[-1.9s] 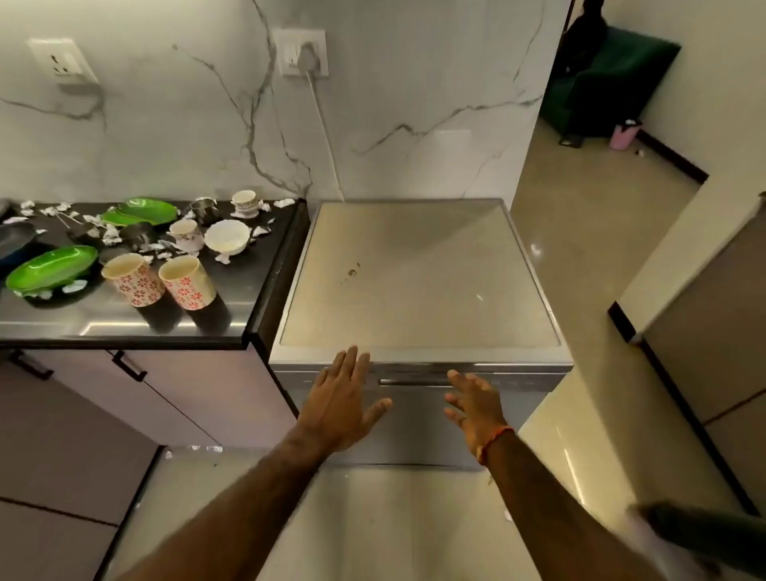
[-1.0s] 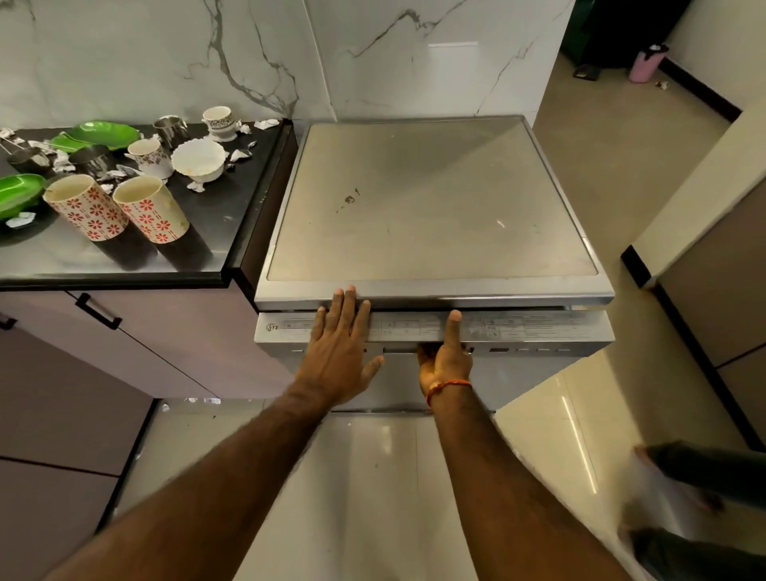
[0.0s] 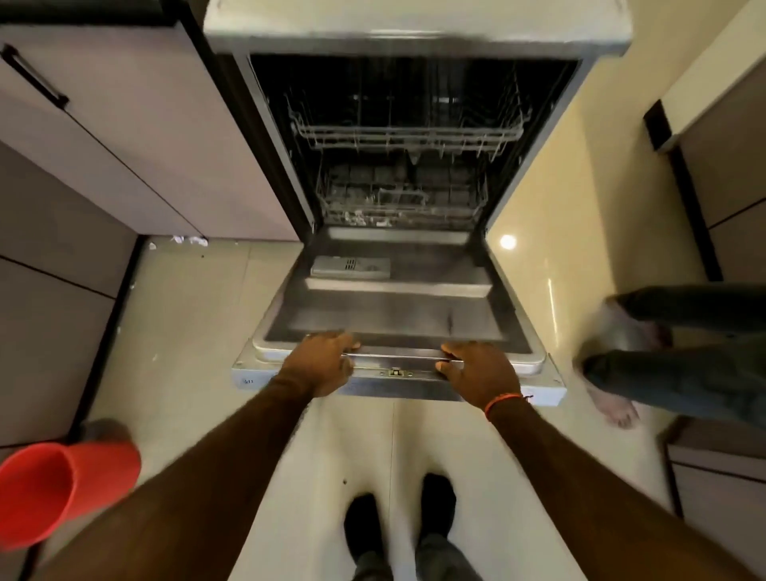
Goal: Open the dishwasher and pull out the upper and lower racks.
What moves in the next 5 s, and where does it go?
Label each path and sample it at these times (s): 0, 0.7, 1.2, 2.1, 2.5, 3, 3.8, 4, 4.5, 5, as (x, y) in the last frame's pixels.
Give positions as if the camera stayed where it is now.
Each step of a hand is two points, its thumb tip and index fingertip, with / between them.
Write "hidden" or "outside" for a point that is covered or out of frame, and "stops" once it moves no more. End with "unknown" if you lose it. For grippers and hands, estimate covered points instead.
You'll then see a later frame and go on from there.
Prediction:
dishwasher door: (399, 302) (394, 323) (397, 335) stops
lower wire dish rack: (401, 194) (401, 194) (401, 194) (401, 175) (399, 203) (401, 255) (397, 297) (398, 309) stops
upper wire dish rack: (407, 120) (407, 120) (407, 120) (407, 120) (407, 120) (407, 120) (407, 120) (407, 120) (406, 108) (404, 136)
left hand: (351, 362)/(355, 348) (363, 429)/(363, 415) (380, 377)/(372, 346) (364, 224)/(370, 200) (348, 258)/(370, 239) (342, 349)/(361, 325) (354, 356)/(360, 338) (361, 293)/(367, 267) (355, 158)/(355, 115) (334, 181)/(353, 167)
right hand: (439, 362)/(445, 360) (428, 439)/(422, 422) (434, 366)/(429, 346) (444, 221)/(442, 208) (448, 252)/(444, 247) (452, 340)/(445, 333) (437, 362)/(433, 350) (438, 291)/(436, 273) (467, 146)/(458, 120) (471, 189)/(456, 171)

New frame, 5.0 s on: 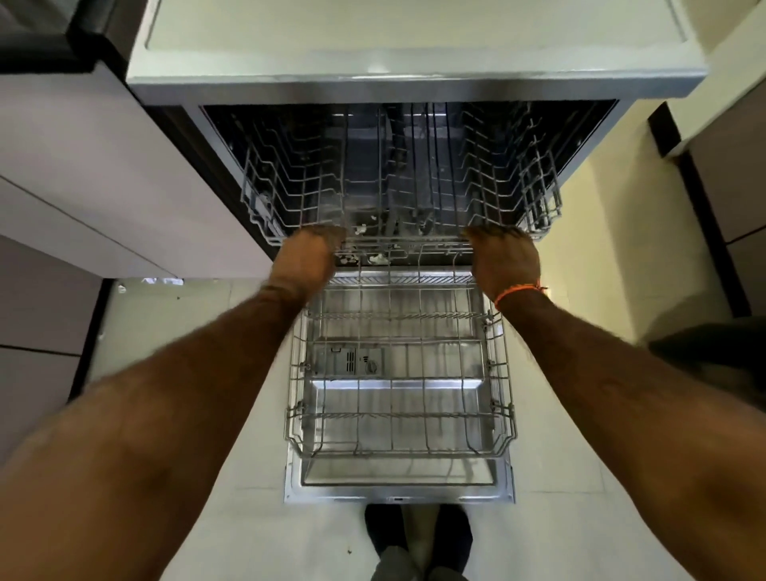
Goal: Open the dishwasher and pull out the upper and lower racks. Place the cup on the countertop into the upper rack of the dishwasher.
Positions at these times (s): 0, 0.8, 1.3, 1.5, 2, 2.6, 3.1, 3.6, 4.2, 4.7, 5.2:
upper wire dish rack: (401, 180) (404, 267) (404, 306) (403, 305) (403, 283) stops
mug with red flowers: hidden hidden hidden hidden outside outside outside outside outside outside (100, 275)
left hand: (320, 248)/(343, 228) (334, 416)/(348, 401) (315, 489)/(341, 459) (329, 508)/(336, 455) outside/(229, 493) outside outside outside outside outside (64, 259)/(196, 209)
right hand: (487, 251)/(467, 229) (517, 427)/(494, 405) (513, 495)/(489, 463) (509, 504)/(484, 464) (436, 518)/(419, 478) outside outside outside outside outside (96, 325)/(242, 288)

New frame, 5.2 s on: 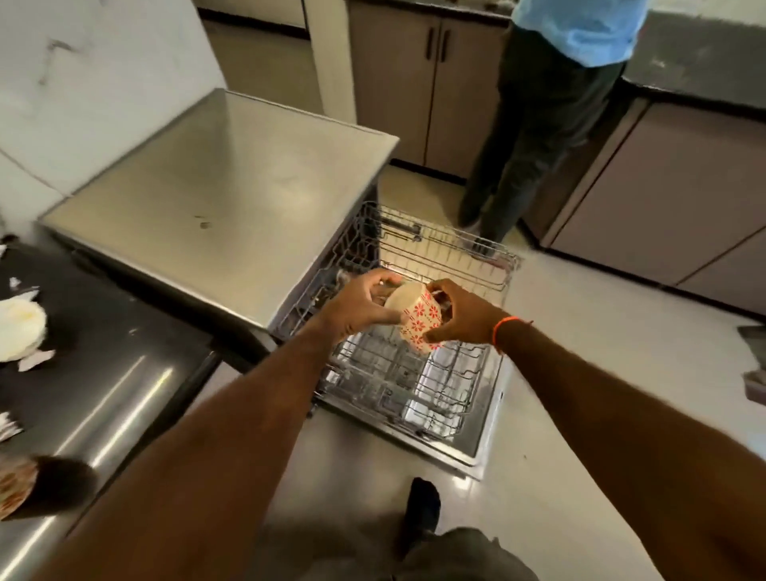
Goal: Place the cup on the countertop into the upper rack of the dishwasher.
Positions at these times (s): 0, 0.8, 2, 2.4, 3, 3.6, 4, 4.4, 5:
mug with red flowers: (416, 315) (432, 382) stops
mug with red flowers: (14, 485) (14, 485) (14, 485) outside (23, 443) (262, 297) (389, 309) (396, 353) (389, 368)
left hand: (407, 323)/(397, 287) (419, 380)/(423, 367) (199, 348)/(167, 320) outside outside (232, 318)/(228, 305) (366, 308)/(367, 300) (380, 340)/(384, 332) (371, 353)/(385, 338)
right hand: (423, 341)/(426, 293) (437, 400)/(442, 366) (251, 338)/(225, 318) (40, 465)/(2, 426) (1, 498)/outside (277, 336)/(281, 284) (382, 328)/(403, 288) (383, 364)/(405, 334) (397, 364)/(398, 344)

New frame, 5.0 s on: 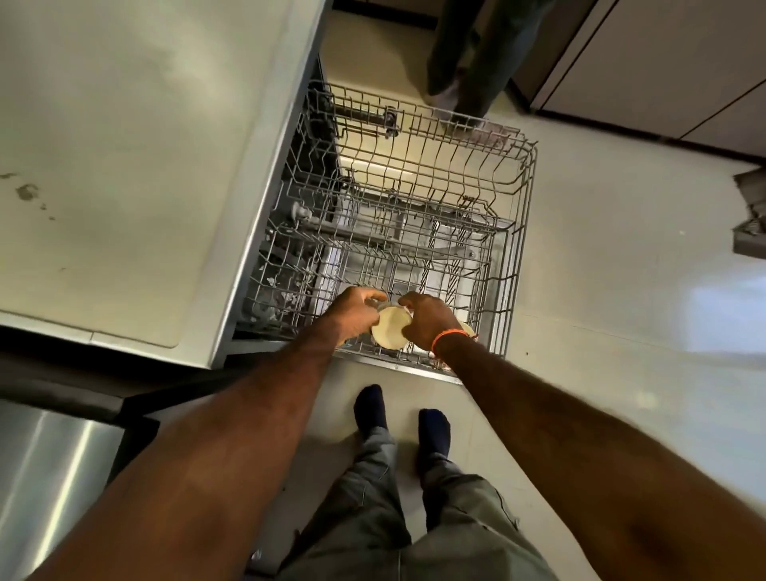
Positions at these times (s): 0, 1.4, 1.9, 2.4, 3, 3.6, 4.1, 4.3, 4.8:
small white patterned teacup: outside outside outside outside outside (358, 307) (344, 300) (345, 312) (346, 313)
left hand: (372, 327)/(385, 299) outside outside outside outside (333, 341)/(326, 316) (328, 303)/(329, 286) (334, 320)/(334, 308) (336, 328)/(328, 301)
right hand: (408, 333)/(403, 302) outside outside outside outside (352, 372)/(368, 298) (338, 319)/(348, 285) (342, 326)/(349, 297) (347, 327)/(359, 294)

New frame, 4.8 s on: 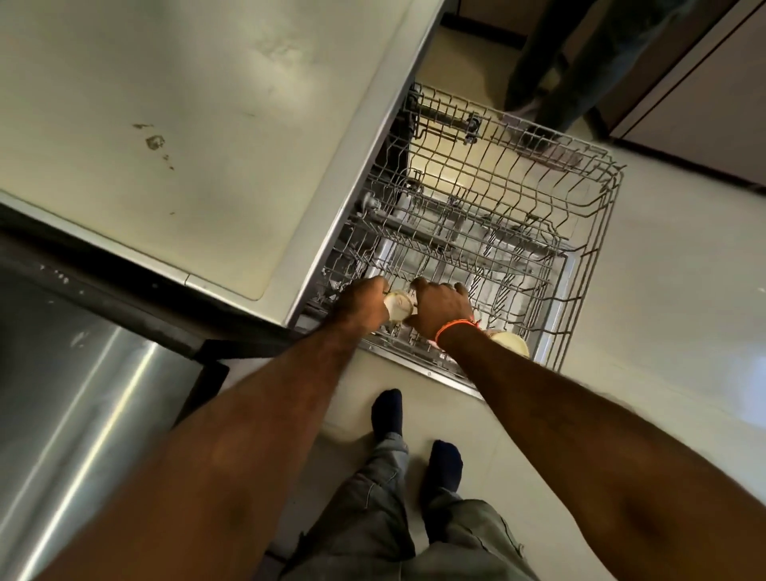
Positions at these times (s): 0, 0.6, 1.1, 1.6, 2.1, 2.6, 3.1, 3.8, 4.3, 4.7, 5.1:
small clear glass: outside outside outside outside outside (155, 431) (486, 278) (517, 296) (507, 298) stops
left hand: (390, 317)/(386, 291) (297, 398)/(287, 366) outside outside outside (135, 480)/(92, 436) (472, 290)/(455, 258) (512, 298)/(512, 283) (502, 302)/(501, 288) (496, 305)/(501, 279) (524, 298)/(515, 254)
right hand: (400, 318)/(417, 289) (327, 379)/(320, 345) outside outside outside (197, 459)/(175, 419) (491, 311)/(498, 261) (526, 299)/(530, 286) (520, 300)/(522, 291) (523, 301)/(531, 287) (526, 290)/(524, 274)

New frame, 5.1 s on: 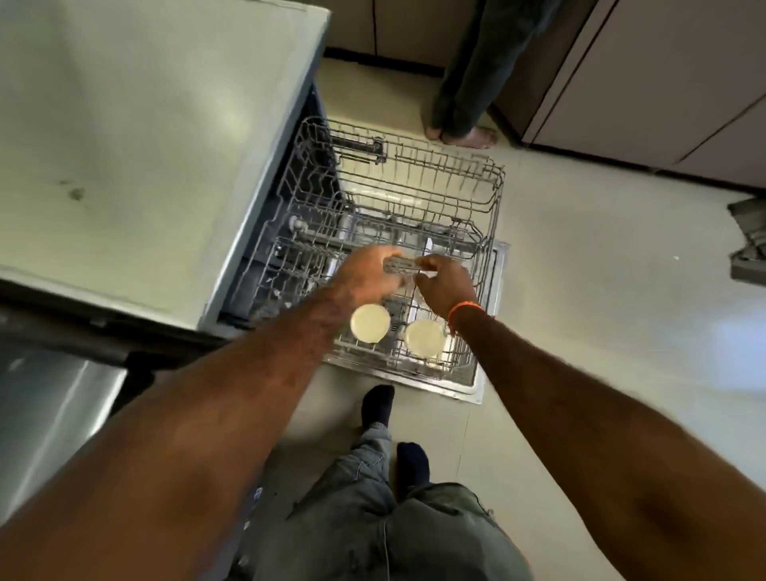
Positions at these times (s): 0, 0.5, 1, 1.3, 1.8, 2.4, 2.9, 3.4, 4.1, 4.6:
small steel cup with handle: outside outside outside outside outside outside outside (138, 304) (384, 263) (394, 278)
left hand: (411, 282)/(403, 248) (165, 336)/(131, 310) outside outside outside outside outside (93, 305)/(96, 294) (372, 259)/(375, 244) (384, 274)/(388, 264)
right hand: (416, 276)/(417, 263) (220, 314)/(205, 301) outside outside outside outside outside (151, 349)/(157, 280) (390, 276)/(395, 254) (402, 280)/(403, 276)

